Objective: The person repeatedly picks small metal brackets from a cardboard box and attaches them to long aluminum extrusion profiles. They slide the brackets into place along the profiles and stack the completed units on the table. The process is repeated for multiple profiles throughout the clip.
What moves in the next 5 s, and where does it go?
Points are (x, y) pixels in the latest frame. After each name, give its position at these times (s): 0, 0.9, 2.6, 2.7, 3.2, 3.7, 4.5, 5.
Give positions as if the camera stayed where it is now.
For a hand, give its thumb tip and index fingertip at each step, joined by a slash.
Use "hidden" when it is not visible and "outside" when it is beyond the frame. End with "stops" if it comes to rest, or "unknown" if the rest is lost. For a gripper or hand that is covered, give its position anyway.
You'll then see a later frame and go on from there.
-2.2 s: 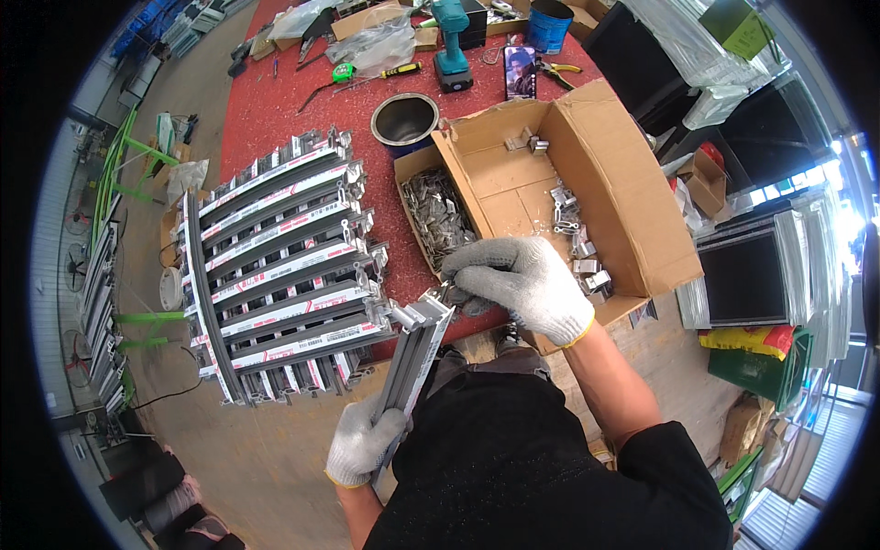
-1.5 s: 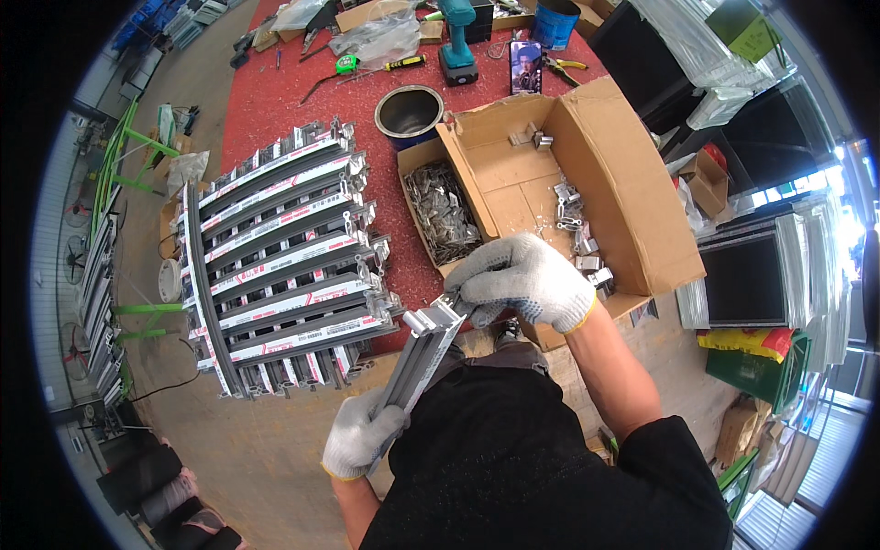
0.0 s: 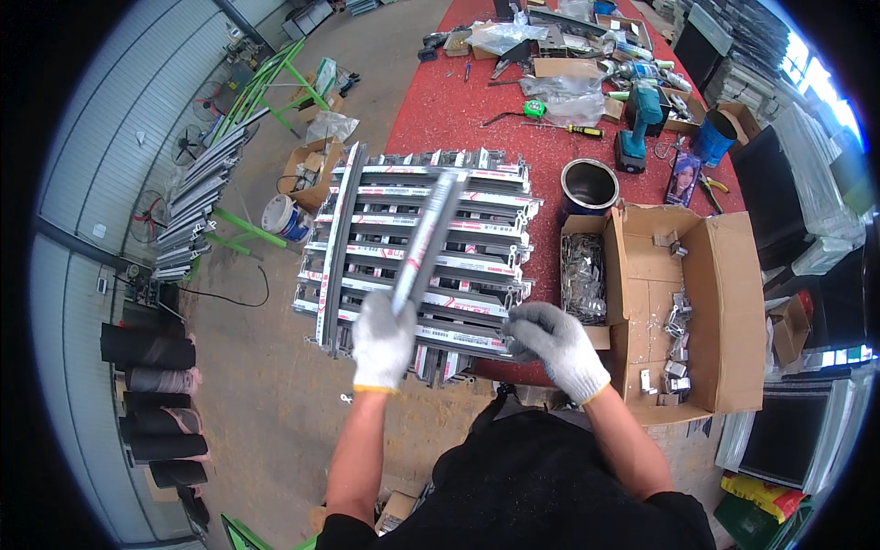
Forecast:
grey aluminum profile with label tape: (426, 245) (367, 228) (379, 259) stops
grey aluminum profile with label tape: hidden hidden (733, 302) (752, 307) (731, 376) (619, 393) (504, 383) (513, 379)
silver corner bracket: (679, 249) (679, 249) (679, 249) (679, 249) (679, 249) (679, 249) (666, 245) (649, 268)
left hand: (407, 306)/(393, 305) (358, 255)/(344, 257) (656, 381)/(668, 350) (659, 379)/(669, 348) (647, 427)/(680, 393) (556, 431)/(550, 416) (492, 422)/(488, 409) (501, 413)/(496, 401)
right hand: (516, 322)/(511, 316) (576, 372)/(577, 354) (733, 351)/(744, 345) (748, 369)/(760, 360) (758, 460)/(779, 432) (573, 429)/(575, 410) (664, 240)/(672, 253) (647, 263)/(657, 257)

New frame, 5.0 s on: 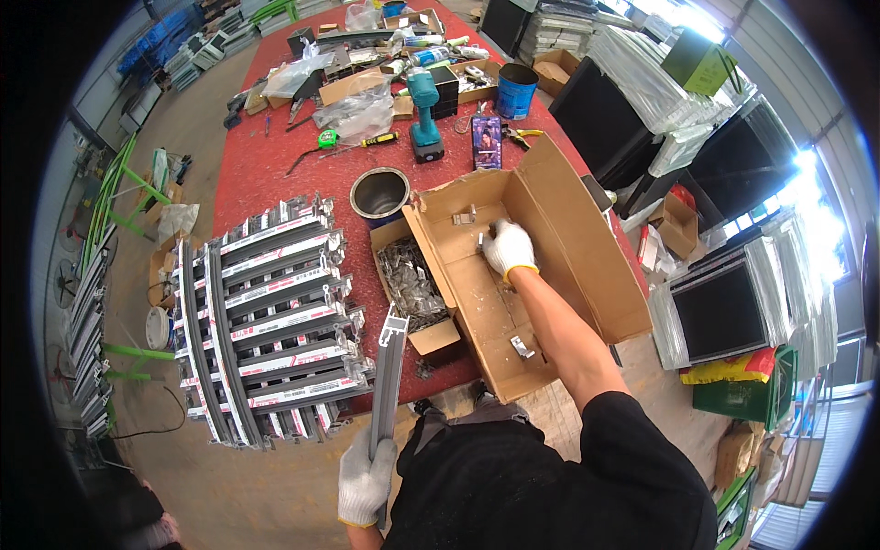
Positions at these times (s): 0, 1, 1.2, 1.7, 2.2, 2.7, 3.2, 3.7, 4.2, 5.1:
grey aluminum profile with label tape: (385, 406) (398, 390) (405, 388) (415, 384) (415, 385) (412, 385) (406, 384) (404, 384) (387, 385) (285, 416)
silver corner bracket: (485, 241) (476, 250) (476, 260) (450, 296) (448, 300) (441, 305) (432, 311) (422, 319) (411, 327) (286, 352)
left hand: (388, 442)/(382, 431) (400, 434)/(393, 423) (404, 434)/(395, 416) (410, 434)/(397, 415) (411, 435)/(395, 414) (406, 433)/(395, 416) (404, 428)/(390, 414) (408, 420)/(394, 410) (392, 433)/(368, 418) (306, 458)/(292, 421)
right hand: (483, 237)/(493, 226) (473, 247)/(475, 256) (472, 256)/(468, 253) (460, 291)/(463, 272) (460, 304)/(451, 287) (448, 302)/(444, 283) (432, 310)/(430, 293) (428, 315)/(426, 304) (428, 336)/(422, 319) (308, 386)/(300, 334)

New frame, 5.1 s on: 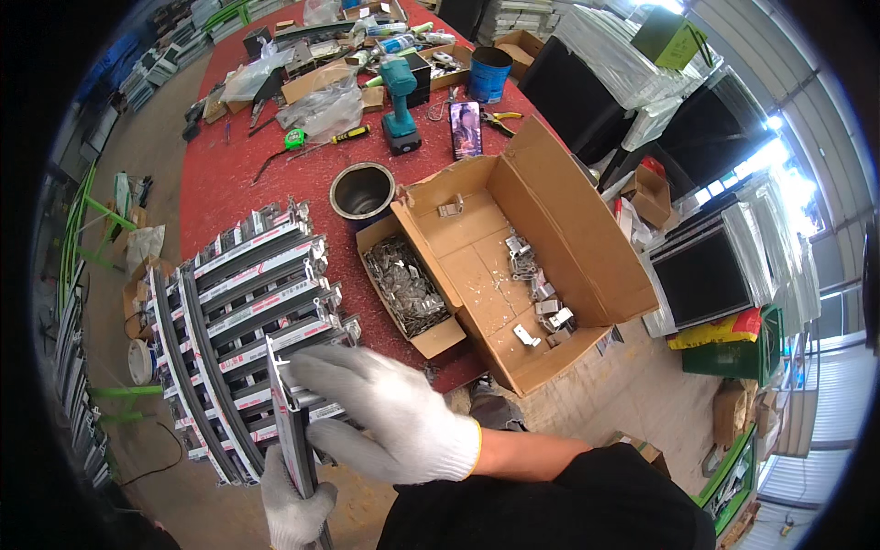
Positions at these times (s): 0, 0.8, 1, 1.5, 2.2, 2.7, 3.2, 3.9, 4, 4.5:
grey aluminum profile with label tape: (296, 447) (333, 461) (332, 458) (345, 445) (381, 429) (401, 425) (416, 425) (421, 432) (420, 432) (429, 441)
silver corner bracket: (285, 378) (312, 391) (310, 392) (328, 372) (381, 353) (406, 349) (423, 354) (427, 363) (426, 363) (453, 383)
small metal spring clip: hidden hidden hidden (403, 274) (429, 315) (469, 309) (501, 299) (452, 314) (464, 302) (475, 317)
left hand: (327, 487)/(304, 450) (353, 479)/(342, 462) (354, 476)/(344, 464) (368, 466)/(353, 447) (404, 454)/(383, 426) (417, 451)/(412, 441) (426, 451)/(425, 450) (427, 464)/(434, 465) (427, 465)/(433, 465) (434, 477)/(425, 465)
right hand: (326, 421)/(308, 364) (406, 286)/(410, 283) (400, 286)/(406, 284) (400, 299)/(405, 283) (439, 320)/(426, 316) (496, 318)/(471, 299) (513, 302)/(500, 291) (485, 318)/(464, 309) (486, 300)/(464, 286) (498, 312)/(482, 312)

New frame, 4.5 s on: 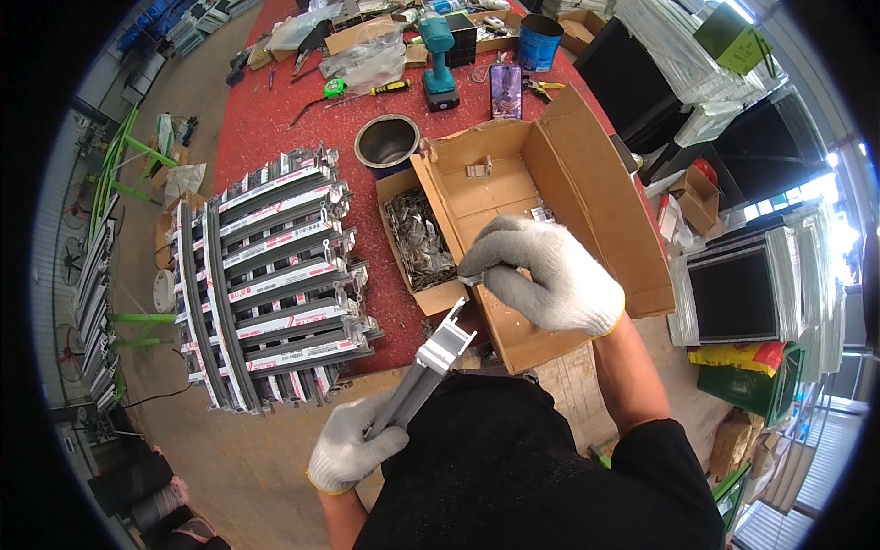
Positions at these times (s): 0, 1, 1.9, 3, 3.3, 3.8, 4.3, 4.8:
grey aluminum profile with label tape: (407, 399) (410, 398) (405, 402) (392, 393) (385, 397) (359, 408) stops
silver corner bracket: (444, 345) (453, 349) (427, 337) (405, 320) (395, 321) (361, 325) (355, 335) (360, 335)
small metal spring clip: (469, 279) (473, 264) (442, 315) hidden hidden hidden hidden hidden
left hand: (402, 436)/(400, 422) (401, 434)/(400, 404) (403, 438)/(408, 431) (393, 429)/(398, 420) (384, 423)/(395, 406) (350, 424)/(377, 408) (344, 426)/(368, 414) (349, 423)/(372, 418)
right hand: (495, 278)/(476, 274) (488, 262)/(470, 246) (453, 307)/(446, 292) (460, 324)/(422, 286) (463, 321)/(456, 276) (464, 354)/(456, 333) (448, 333)/(449, 327) (440, 335)/(451, 335)

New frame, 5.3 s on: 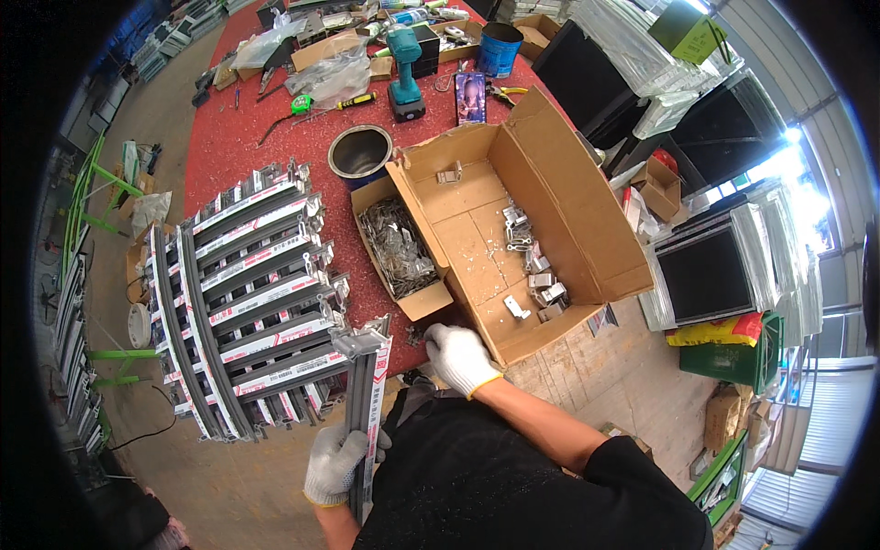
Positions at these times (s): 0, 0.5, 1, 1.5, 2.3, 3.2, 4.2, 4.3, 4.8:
grey aluminum profile with label tape: (364, 412) (373, 410) (386, 414) (389, 406) (385, 414) (308, 356) (337, 377) (355, 388) (387, 413)
silver corner bracket: (363, 341) (375, 337) (396, 345) (402, 343) (408, 353) (298, 232) hidden hidden hidden
small metal spring clip: (425, 337) (425, 332) (426, 321) (420, 320) (429, 327) hidden hidden hidden hidden
left hand: (361, 434)/(374, 422) (373, 433)/(384, 418) (384, 440)/(400, 440) (383, 441)/(394, 441) (382, 441)/(388, 437) (294, 364)/(330, 359) (229, 408)/(236, 399) (313, 423)/(294, 384) (424, 427)/(396, 388)
right hand: (427, 343)/(430, 339) (433, 353)/(423, 343) (443, 299)/(429, 299) (437, 308)/(424, 306) (443, 320)/(430, 316) (390, 305)/(360, 326) (429, 398)/(406, 355) (449, 400)/(423, 364) (459, 405)/(426, 382)

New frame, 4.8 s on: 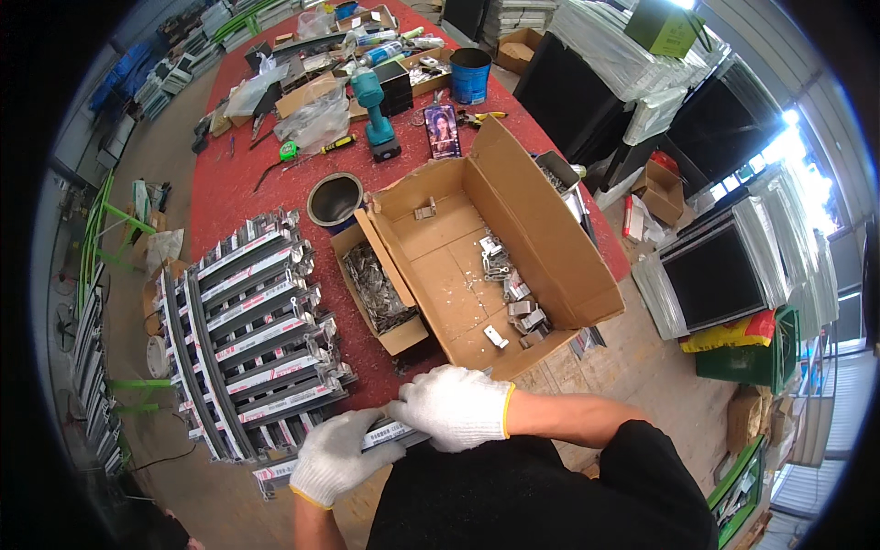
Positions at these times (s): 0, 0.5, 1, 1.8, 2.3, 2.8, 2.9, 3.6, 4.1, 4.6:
grey aluminum profile with label tape: (369, 440) (387, 416) (369, 424) (382, 412) (381, 408) (376, 412) (376, 410) (368, 406) (340, 409) (316, 407)
silver corner bracket: (425, 210) (425, 210) (431, 211) (390, 314) (388, 321) (377, 321) (374, 320) (370, 321) (331, 309) (329, 327)
left hand: (402, 453)/(380, 417) (377, 449)/(371, 441) (363, 446)/(371, 458) (366, 429)/(388, 439) (366, 427)/(394, 432) (367, 429)/(378, 436) (368, 429)/(376, 439) (362, 432)/(355, 430) (360, 454)/(342, 430) (331, 448)/(315, 428)
right hand: (436, 433)/(406, 412) (436, 221)/(446, 214) (434, 202)/(440, 207) (403, 313)/(394, 288) (394, 330)/(390, 303) (385, 336)/(382, 311) (388, 332)/(384, 309) (397, 335)/(386, 315) (353, 329)/(340, 307) (336, 361)/(336, 309)

